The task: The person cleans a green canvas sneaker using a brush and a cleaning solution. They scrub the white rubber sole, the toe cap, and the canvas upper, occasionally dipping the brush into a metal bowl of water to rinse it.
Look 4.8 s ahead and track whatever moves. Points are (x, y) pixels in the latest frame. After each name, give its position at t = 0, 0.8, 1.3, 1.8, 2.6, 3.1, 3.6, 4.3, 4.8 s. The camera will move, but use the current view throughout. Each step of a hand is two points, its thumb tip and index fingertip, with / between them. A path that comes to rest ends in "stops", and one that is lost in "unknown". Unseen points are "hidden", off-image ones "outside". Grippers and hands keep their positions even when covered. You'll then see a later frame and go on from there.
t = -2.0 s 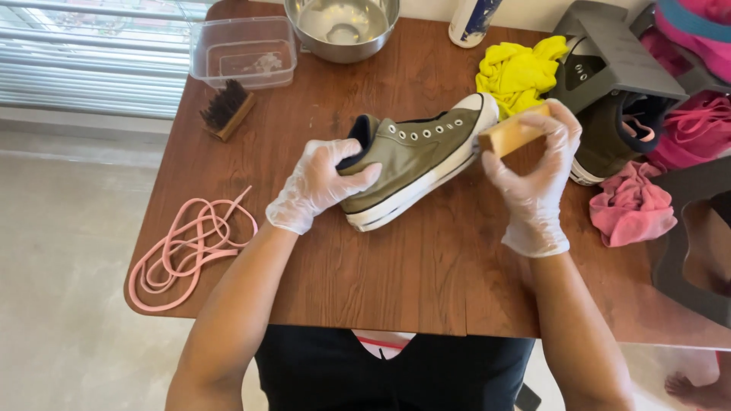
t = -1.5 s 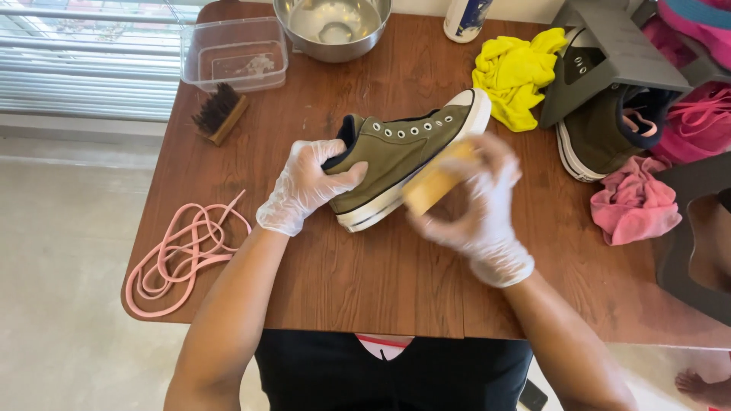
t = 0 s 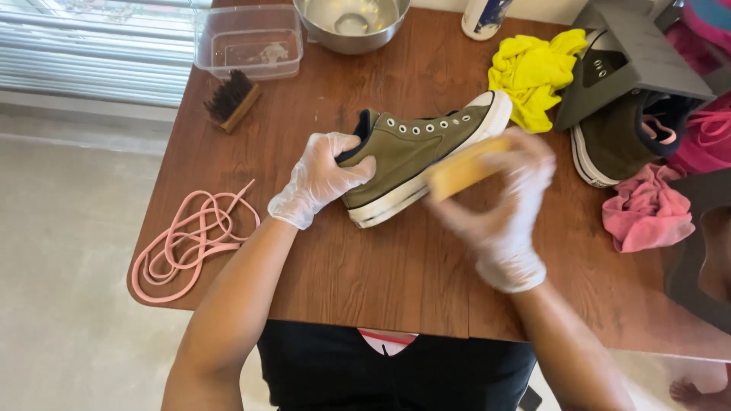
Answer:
wooden brush with blue bristles: (468, 168) (402, 213) (459, 174) (442, 188) (526, 133) (535, 123) (538, 127) (459, 180) (427, 218)
left hand: (370, 157)/(357, 167) (381, 165)/(341, 168) (380, 160)/(344, 167) (386, 166)/(351, 176) (381, 167)/(336, 168) (383, 166)/(339, 169) (385, 167)/(343, 171) (384, 162)/(364, 161) (390, 164)/(348, 178)
right hand: (421, 197)/(483, 164) (375, 253)/(419, 212) (423, 202)/(473, 171) (415, 223)/(459, 187) (490, 160)/(543, 138) (499, 155)/(553, 136) (499, 167)/(554, 142) (417, 218)/(478, 191) (390, 240)/(438, 241)

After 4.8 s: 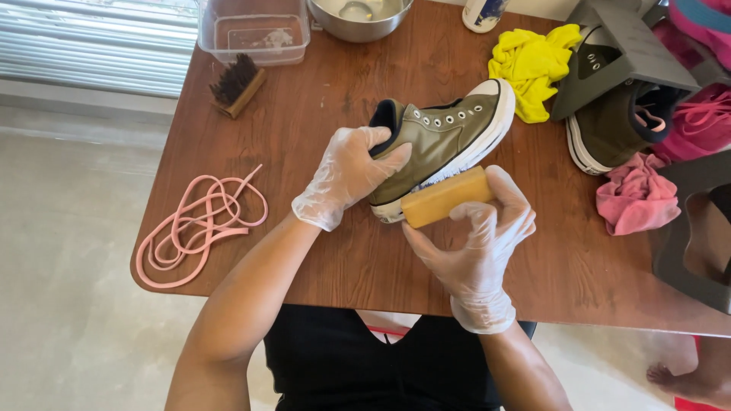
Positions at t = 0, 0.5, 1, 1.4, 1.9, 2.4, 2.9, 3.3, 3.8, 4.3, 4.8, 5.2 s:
olive green canvas sneaker without laces: (439, 146) (438, 144) (423, 152) (409, 156) (408, 146) (405, 146) (406, 144) (404, 141) (403, 146) stops
wooden brush with blue bristles: (445, 196) (397, 226) (481, 175) (540, 99) (542, 108) (524, 120) (534, 117) (543, 112) (540, 118) (531, 126) (530, 133) (528, 133)
left hand: (407, 146)/(366, 159) (410, 147)/(376, 164) (407, 154)/(386, 132) (372, 155)/(351, 159) (376, 139)/(356, 128) (381, 139)/(356, 131) (377, 134)/(358, 128) (379, 132)/(358, 128) (373, 135)/(351, 131) (378, 136)/(354, 131) stops
right hand: (407, 220)/(458, 218) (368, 245)/(405, 249) (439, 205)/(491, 195) (517, 120)/(567, 93) (517, 140)/(567, 114) (491, 156)/(545, 127) (494, 151)/(554, 134) (512, 141)/(570, 129) (516, 149)/(569, 134) (506, 165)/(553, 143) (511, 171)/(554, 135) (510, 171)/(552, 136)

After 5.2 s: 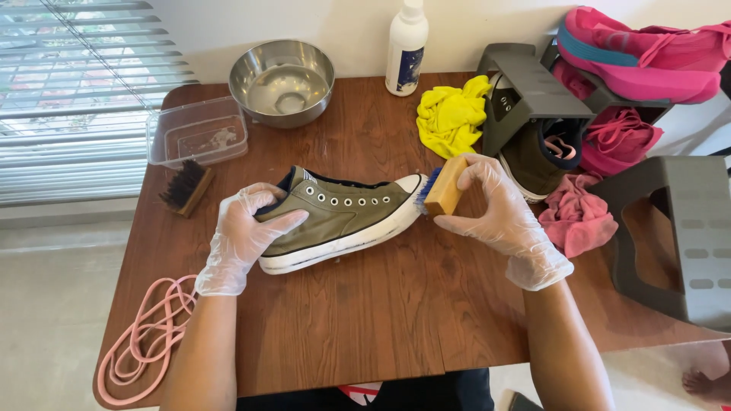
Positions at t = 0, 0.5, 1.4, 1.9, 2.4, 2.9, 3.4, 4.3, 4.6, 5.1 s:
olive green canvas sneaker without laces: (336, 220) (336, 220) (333, 216) (332, 214) (336, 212) (352, 211) (355, 206) stops
wooden brush with blue bristles: (442, 187) (443, 186) (424, 197) (445, 177) (432, 185) (420, 188) (402, 200) (415, 187) (382, 217) (422, 182)
left hand: (307, 218)/(284, 217) (307, 217)/(285, 214) (305, 212)/(285, 211) (307, 209)/(285, 207) (309, 207)/(289, 204) (322, 205)/(296, 205) (329, 207)/(302, 204) stops
right hand: (435, 223)/(463, 187) (435, 220)/(463, 185) (407, 239)/(445, 201) (422, 214)/(466, 182) (409, 220)/(448, 190) (392, 221)/(435, 199) (374, 237)/(415, 217) (387, 221)/(430, 204) (354, 247)/(399, 229) (393, 210)/(440, 196)

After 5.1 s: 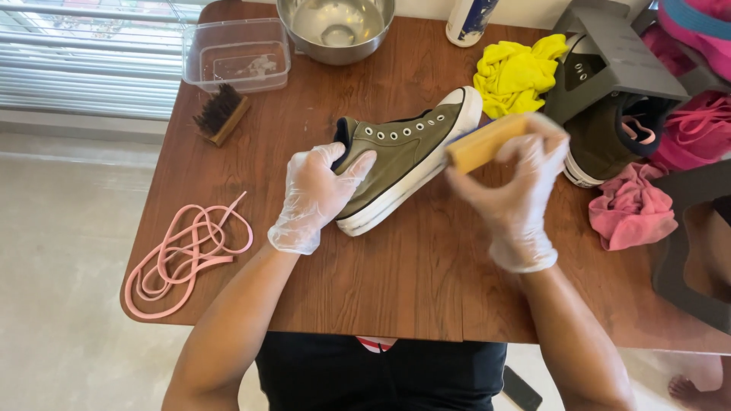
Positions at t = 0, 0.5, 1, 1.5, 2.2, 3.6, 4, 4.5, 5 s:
olive green canvas sneaker without laces: (403, 160) (404, 158) (402, 160) (406, 167) (383, 178) (375, 163) stops
wooden brush with blue bristles: (488, 143) (373, 229) (468, 154) (442, 194) (509, 137) (471, 163) (490, 147) (502, 144) (513, 139)
left hand: (373, 162)/(345, 153) (375, 163)/(347, 153) (375, 159)/(348, 151) (372, 164)/(356, 153) (362, 182)/(340, 158) (357, 162)/(328, 148) stops
right hand: (446, 170)/(506, 161) (351, 270)/(396, 247) (425, 182)/(486, 167) (410, 228)/(460, 203) (477, 161)/(528, 138) (443, 200)/(496, 180) (457, 178)/(511, 166) (464, 167)/(522, 163) (474, 162)/(535, 159)

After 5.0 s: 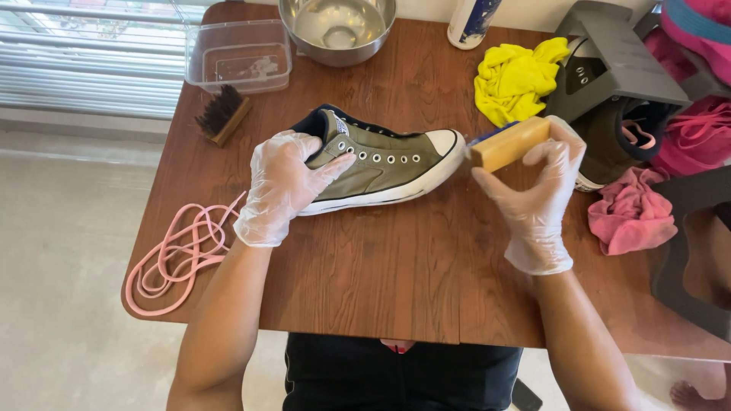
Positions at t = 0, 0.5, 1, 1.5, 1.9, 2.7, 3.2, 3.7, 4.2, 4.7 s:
wooden brush with blue bristles: (508, 144) (502, 146) (485, 153) (498, 147) (487, 153) (494, 144) (469, 162) (480, 154) (474, 159) (459, 168)
left hand: (352, 163)/(324, 152) (355, 166)/(324, 150) (356, 169)/(324, 156) (355, 170)/(317, 168) (356, 173)/(322, 167) (353, 177)/(330, 168) stops
right hand: (470, 167)/(530, 164) (476, 165)/(529, 166) (457, 178)/(510, 126) (465, 172)/(527, 113) (460, 188)/(508, 139) (465, 176)/(507, 156) (446, 195)/(488, 176) (453, 182)/(504, 174) (447, 188)/(495, 184) (440, 200)/(479, 188)

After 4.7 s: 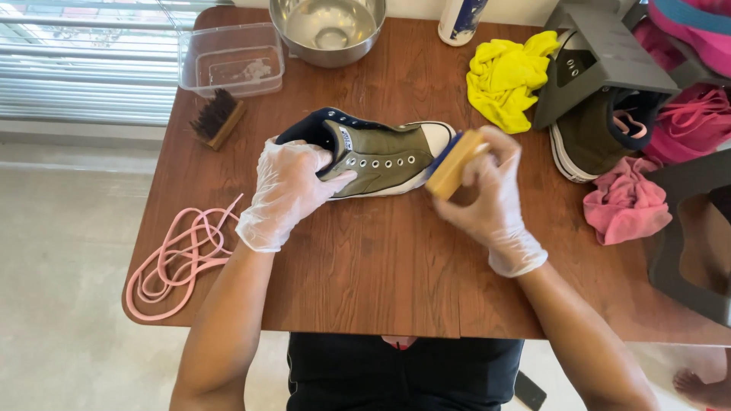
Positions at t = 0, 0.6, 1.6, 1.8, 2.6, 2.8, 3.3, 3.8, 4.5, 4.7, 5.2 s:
olive green canvas sneaker without laces: (367, 156) (367, 156) (367, 156) (366, 156) (369, 154) (379, 152) (389, 150) (390, 161) (383, 152) (381, 152) (374, 145)
wooden brush with blue bristles: (453, 163) (491, 141) (473, 152) (441, 176) (539, 123) (561, 118) (569, 121) (488, 159) (426, 194) (429, 187) (445, 164)
left hand: (348, 180)/(331, 168) (348, 180)/(332, 165) (348, 181)/(331, 164) (348, 178)/(331, 166) (353, 177)/(326, 176) (356, 171)/(337, 157) (368, 111)/(342, 128) (401, 119)/(402, 102) (403, 155)/(395, 96) (404, 150)/(388, 92) (383, 140)/(375, 89)
right hand: (435, 196)/(474, 182) (464, 171)/(514, 149) (450, 185)/(497, 168) (429, 212)/(464, 191) (508, 146)/(556, 143) (527, 147)/(584, 143) (536, 151)/(596, 146) (487, 198)/(523, 166) (419, 230)/(458, 194) (417, 226)/(457, 192) (427, 200)/(471, 172)

